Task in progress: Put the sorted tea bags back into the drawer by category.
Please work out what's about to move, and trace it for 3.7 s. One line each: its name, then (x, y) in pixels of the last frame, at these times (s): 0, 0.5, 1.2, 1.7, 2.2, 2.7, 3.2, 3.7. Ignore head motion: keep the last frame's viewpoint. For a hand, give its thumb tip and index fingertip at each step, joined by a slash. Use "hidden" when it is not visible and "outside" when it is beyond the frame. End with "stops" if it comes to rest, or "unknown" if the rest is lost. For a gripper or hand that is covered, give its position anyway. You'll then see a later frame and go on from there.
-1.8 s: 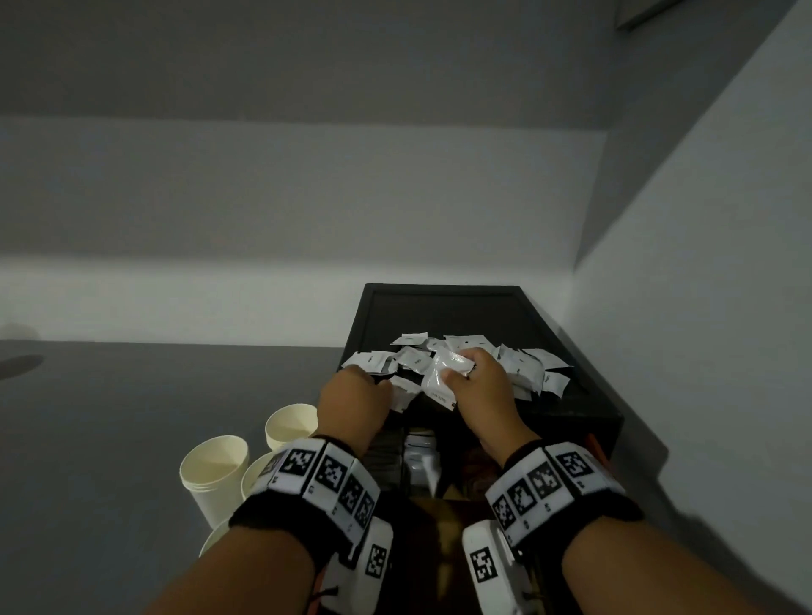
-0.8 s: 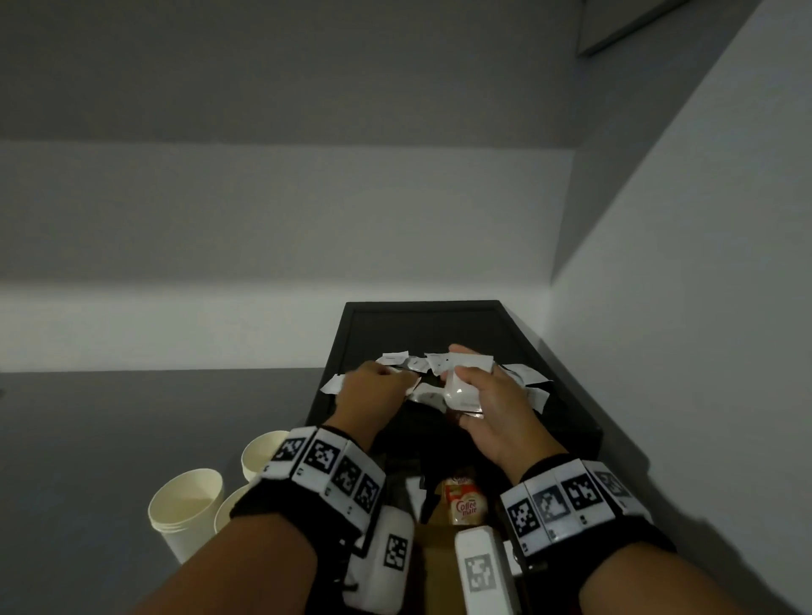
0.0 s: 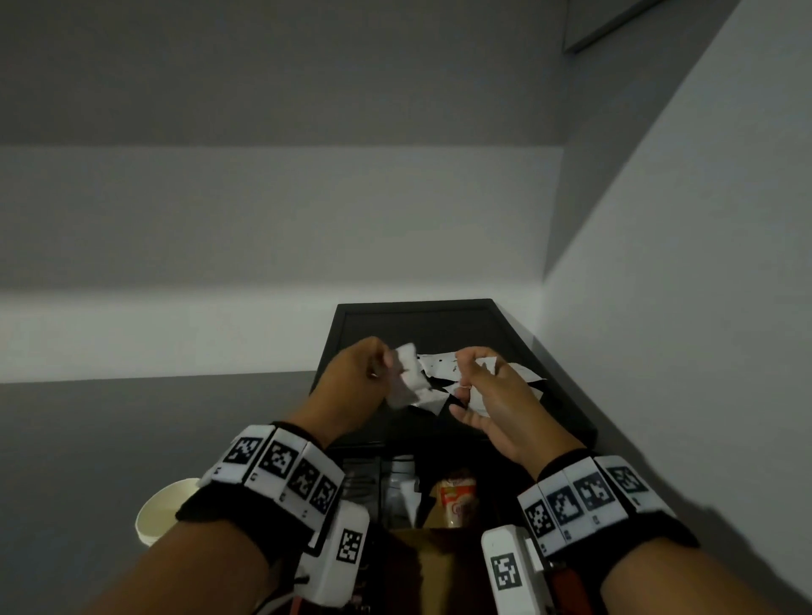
bunch of white sachets: (480, 394) (479, 398) (489, 398) (505, 408) (513, 402) (519, 396) (517, 404) (507, 404)
left hand: (390, 373)/(395, 370) (400, 403)/(384, 384) (411, 398)/(398, 386) (486, 425)/(499, 419) (432, 411)/(434, 400) (517, 445)/(533, 428) (453, 422)/(443, 408) (444, 433)/(436, 410)
right hand: (452, 358)/(450, 357) (455, 392)/(451, 364) (466, 382)/(463, 366) (485, 399)/(477, 371) (503, 371)/(503, 358) (488, 373)/(493, 347) (495, 387)/(499, 354) (484, 382)/(490, 364)

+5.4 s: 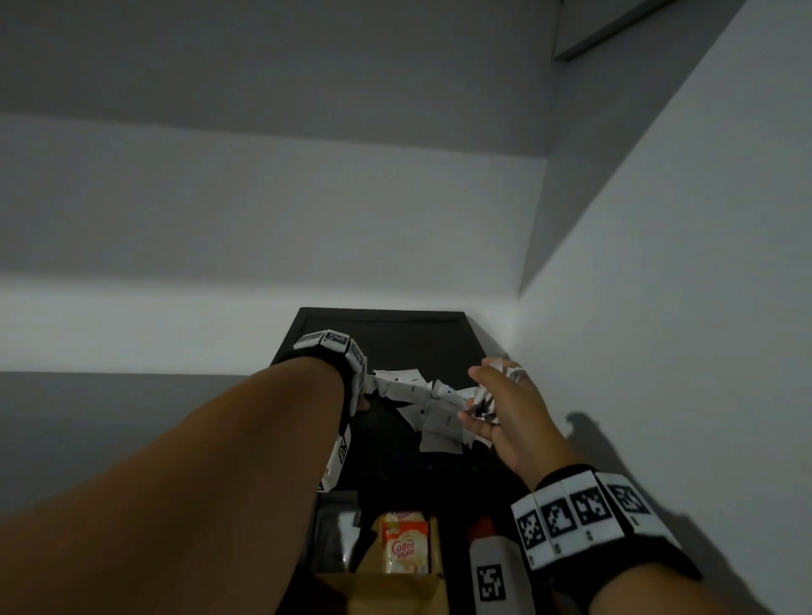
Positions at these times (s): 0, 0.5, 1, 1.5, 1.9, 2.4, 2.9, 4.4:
bunch of white sachets: (488, 398) (486, 407) (479, 427) (460, 478) (412, 519) (389, 511) (411, 494) (443, 510)
right hand: (465, 368)/(474, 361) (462, 374)/(470, 365) (456, 388)/(464, 379) (446, 434)/(427, 420) (405, 490)/(388, 468) (358, 537)/(356, 462) (391, 520)/(392, 450) (409, 530)/(418, 462)

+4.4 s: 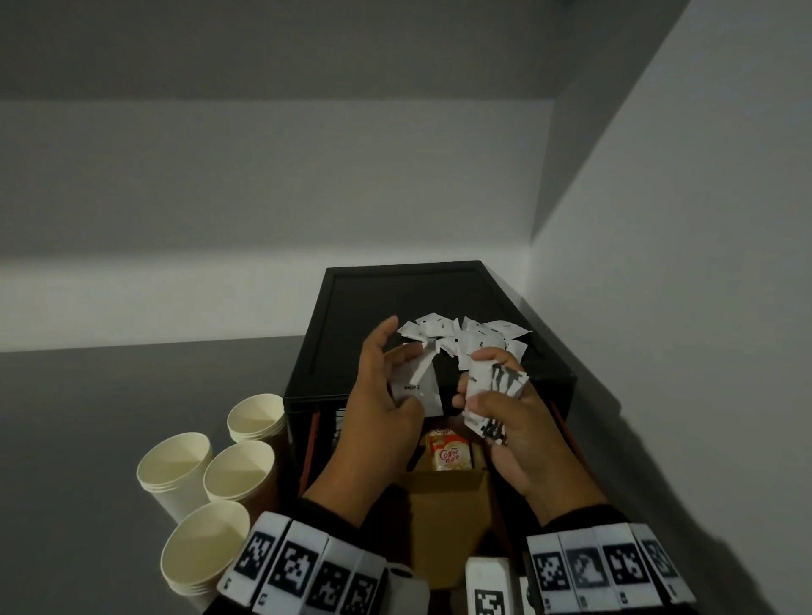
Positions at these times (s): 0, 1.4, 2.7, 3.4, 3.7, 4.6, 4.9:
bunch of white sachets: (491, 394) (463, 391) (466, 389) (427, 439) (424, 430) (425, 424) (435, 404)
left hand: (419, 397)/(412, 319) (437, 421)/(461, 407) (445, 407)/(455, 402) (440, 420)/(462, 436) (450, 424)/(449, 418) (436, 416)/(455, 408) (424, 385)/(463, 379)
right hand: (465, 411)/(466, 361) (429, 414)/(450, 370) (429, 403)/(447, 349) (425, 474)/(424, 389) (429, 470)/(421, 396) (408, 447)/(425, 379) (409, 475)/(446, 337)

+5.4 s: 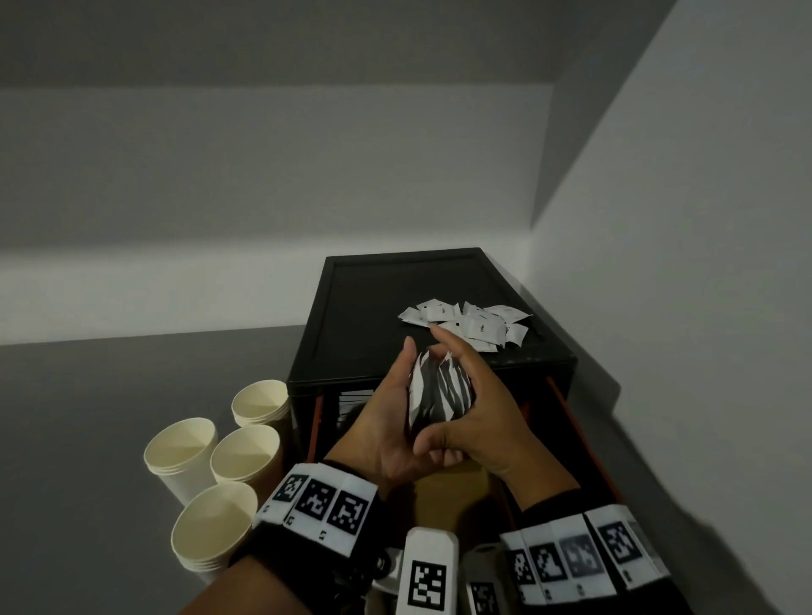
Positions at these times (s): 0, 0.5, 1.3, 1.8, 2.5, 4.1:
left hand: (420, 335)/(477, 371) (406, 337)/(477, 380) (433, 348)/(475, 376) (442, 344)/(476, 368) (429, 353)/(476, 369) (444, 369)/(472, 392)
right hand: (400, 462)/(428, 328) (406, 428)/(410, 354) (421, 417)/(426, 365) (418, 422)/(428, 362) (419, 454)/(439, 326) (434, 417)/(444, 326)

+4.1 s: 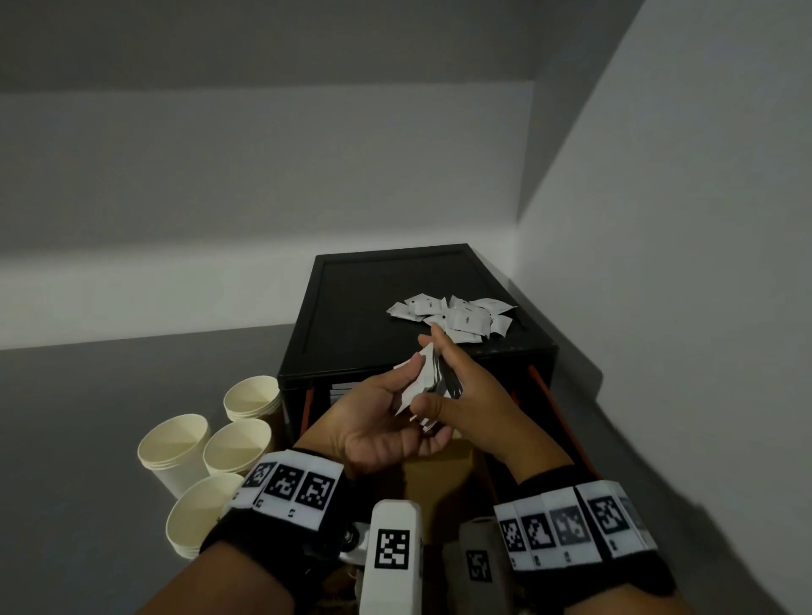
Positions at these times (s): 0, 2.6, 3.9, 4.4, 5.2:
bunch of white sachets: (426, 383) (465, 481) stops
left hand: (427, 358)/(454, 379) (469, 471)/(475, 475) (459, 382)/(460, 385) (416, 291)/(419, 290) (448, 287)/(452, 310)
right hand: (414, 400)/(427, 318) (555, 426)/(558, 426) (519, 394)/(542, 368) (443, 328)/(476, 290) (419, 338)/(432, 303)

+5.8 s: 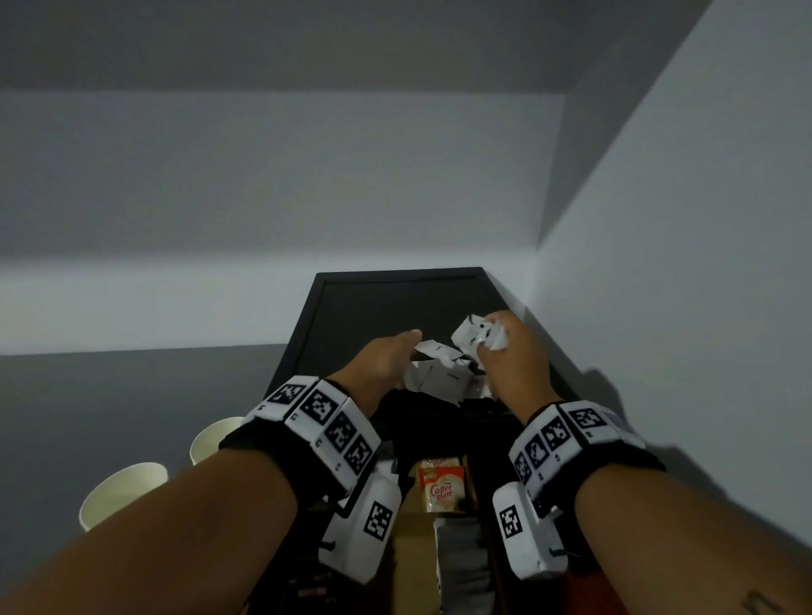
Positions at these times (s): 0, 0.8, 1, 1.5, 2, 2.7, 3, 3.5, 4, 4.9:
bunch of white sachets: (458, 359) (432, 383) (418, 402) (351, 463) (351, 503) (523, 421) (505, 432) (481, 421) (483, 462) (445, 483)
left hand: (418, 328)/(429, 351) (381, 377)/(392, 367) (367, 412)/(384, 380) (314, 408)/(368, 417) (341, 459)/(367, 416) (515, 429)/(502, 388) (488, 411)/(484, 383) (447, 397)/(474, 398) (448, 421)/(446, 402) (469, 482)/(466, 444)
right hand: (480, 340)/(478, 323) (442, 385)/(439, 373) (424, 402)/(420, 385) (372, 444)/(372, 419) (347, 491)/(342, 478) (529, 423)/(523, 405) (514, 433)/(499, 402) (482, 401)/(474, 400) (496, 377)/(467, 401) (454, 436)/(434, 437)

